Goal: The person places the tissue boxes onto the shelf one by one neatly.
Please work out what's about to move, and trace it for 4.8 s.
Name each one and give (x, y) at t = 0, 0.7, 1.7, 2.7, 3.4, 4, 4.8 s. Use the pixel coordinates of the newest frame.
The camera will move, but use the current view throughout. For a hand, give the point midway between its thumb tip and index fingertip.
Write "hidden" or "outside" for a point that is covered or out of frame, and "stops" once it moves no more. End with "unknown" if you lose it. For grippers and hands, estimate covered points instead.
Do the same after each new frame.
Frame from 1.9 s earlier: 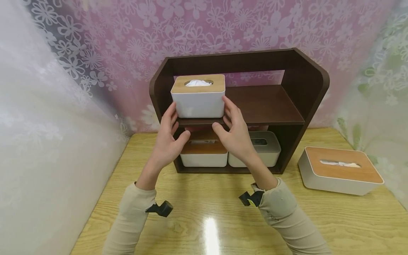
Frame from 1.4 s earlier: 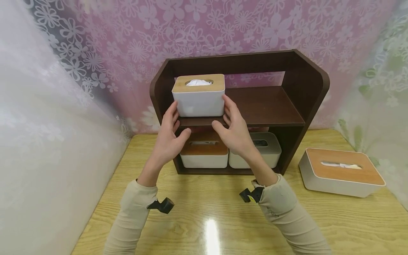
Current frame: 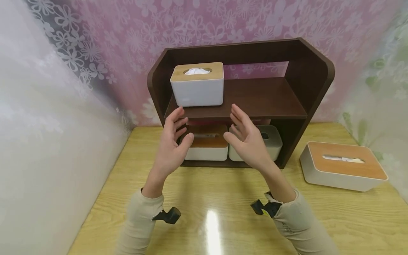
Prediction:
large white tissue box with orange wood lid: (342, 166) (342, 166) (345, 163) (344, 166) (358, 169) (364, 164) (353, 151)
left hand: (192, 121) (250, 145) (315, 163) (319, 167) (327, 176) (327, 175) (308, 166)
right hand: (233, 119) (279, 141) (384, 159) (373, 170) (390, 176) (399, 174) (391, 164)

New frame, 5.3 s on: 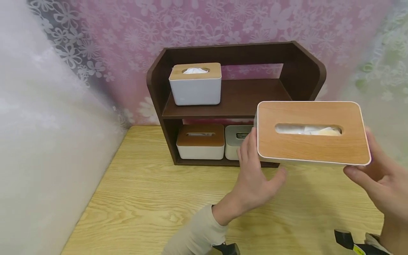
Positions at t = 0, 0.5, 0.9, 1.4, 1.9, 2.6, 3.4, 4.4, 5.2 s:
large white tissue box with orange wood lid: (311, 133) (287, 123) (279, 117) (275, 109) (275, 102) (273, 98) (269, 90) (268, 84) (266, 83)
left hand: (273, 147) (255, 135) (246, 130) (243, 124) (245, 118) (243, 114) (244, 110) (243, 103) (244, 102)
right hand: (352, 147) (323, 138) (313, 129) (311, 121) (314, 116) (314, 110) (304, 108) (297, 102) (291, 103)

